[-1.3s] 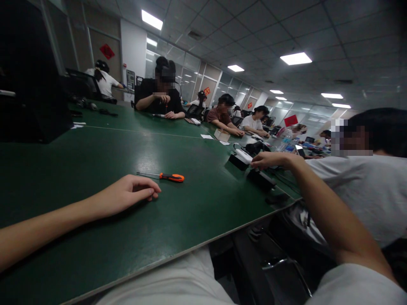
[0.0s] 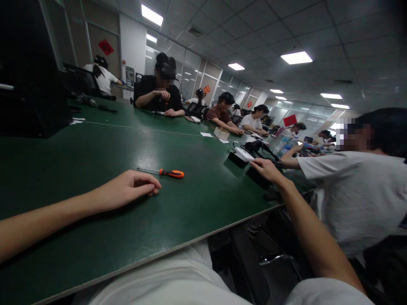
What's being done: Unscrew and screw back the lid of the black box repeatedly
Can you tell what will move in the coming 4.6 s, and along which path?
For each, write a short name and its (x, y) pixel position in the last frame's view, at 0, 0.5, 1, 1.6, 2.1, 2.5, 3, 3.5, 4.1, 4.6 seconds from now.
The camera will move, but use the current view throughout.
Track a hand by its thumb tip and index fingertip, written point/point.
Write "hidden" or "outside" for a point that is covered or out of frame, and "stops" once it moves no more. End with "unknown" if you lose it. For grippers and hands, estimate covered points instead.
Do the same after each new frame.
black box: (238, 160) (238, 160) (238, 160) (237, 162) (225, 162) (205, 176) (173, 185) (168, 183) stops
orange and black screwdriver: (165, 173) (165, 173) (165, 173) (165, 173) (165, 173) (165, 173) (165, 173) (165, 173) (164, 172) (173, 169)
left hand: (162, 189)/(162, 192) (159, 188)/(161, 191) (157, 188)/(161, 191) (157, 188)/(161, 191) (157, 188)/(160, 192) (157, 188)/(160, 192) (156, 181)/(160, 181) (154, 176)/(158, 176) stops
right hand: (250, 164)/(251, 168) (248, 162)/(251, 168) (244, 157)/(247, 158) (236, 161)/(238, 159) (226, 161)/(227, 159) (207, 178)/(206, 173) (180, 190)/(178, 185) (170, 184)/(170, 178) (171, 174)/(174, 171) (178, 166)/(182, 168)

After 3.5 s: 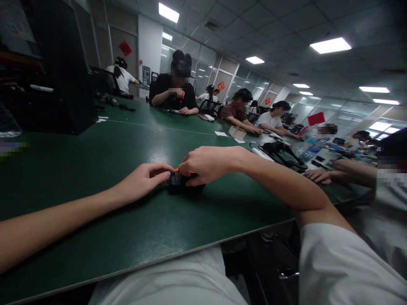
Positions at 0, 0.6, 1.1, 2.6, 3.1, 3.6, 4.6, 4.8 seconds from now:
orange and black screwdriver: (177, 170) (180, 170) (190, 167) (217, 150) (210, 151) (209, 152) (203, 148) (202, 147)
left hand: (174, 175)/(177, 174) (174, 176)/(177, 175) (174, 176)/(176, 175) (172, 177)/(176, 176) (173, 176)/(176, 176) (175, 177)/(177, 177) (178, 190)/(182, 176) (179, 190)/(182, 176)
right hand: (189, 184)/(188, 178) (188, 172)/(191, 170) (195, 165)/(198, 167) (227, 143)/(224, 140) (221, 143)/(218, 139) (221, 144)/(216, 141) (208, 135)/(208, 133) (204, 133)/(205, 133)

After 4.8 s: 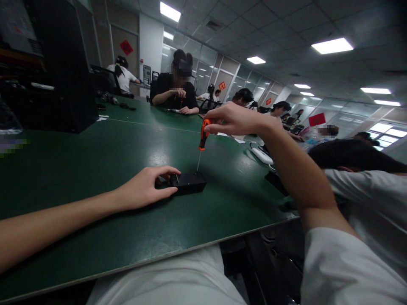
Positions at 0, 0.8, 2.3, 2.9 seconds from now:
orange and black screwdriver: (202, 146) (201, 146) (190, 145) (205, 151)
right hand: (204, 132)/(205, 132) (198, 125)/(207, 133) (178, 127)/(189, 135) (208, 147)/(206, 145)

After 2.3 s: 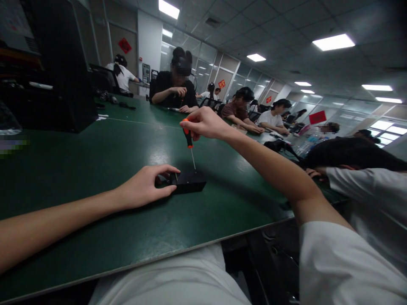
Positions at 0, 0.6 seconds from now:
orange and black screwdriver: (190, 144) (206, 150)
right hand: (178, 125)/(189, 134) (209, 145)/(207, 144)

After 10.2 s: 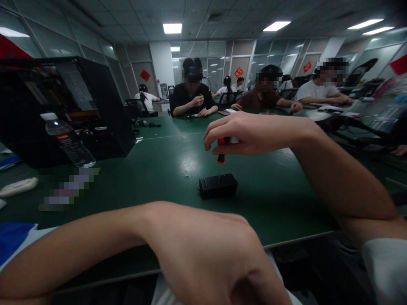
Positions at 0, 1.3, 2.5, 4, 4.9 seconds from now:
orange and black screwdriver: (221, 158) (218, 154) (243, 178) (270, 187) (254, 197)
left hand: outside (228, 164)/(220, 162) (232, 195)/(231, 185) (229, 203)/(224, 190) (229, 207)/(224, 189)
right hand: (218, 156)/(210, 156) (217, 158)/(205, 158) (255, 177)/(251, 180) (282, 189)/(264, 187) (273, 220)/(297, 235)

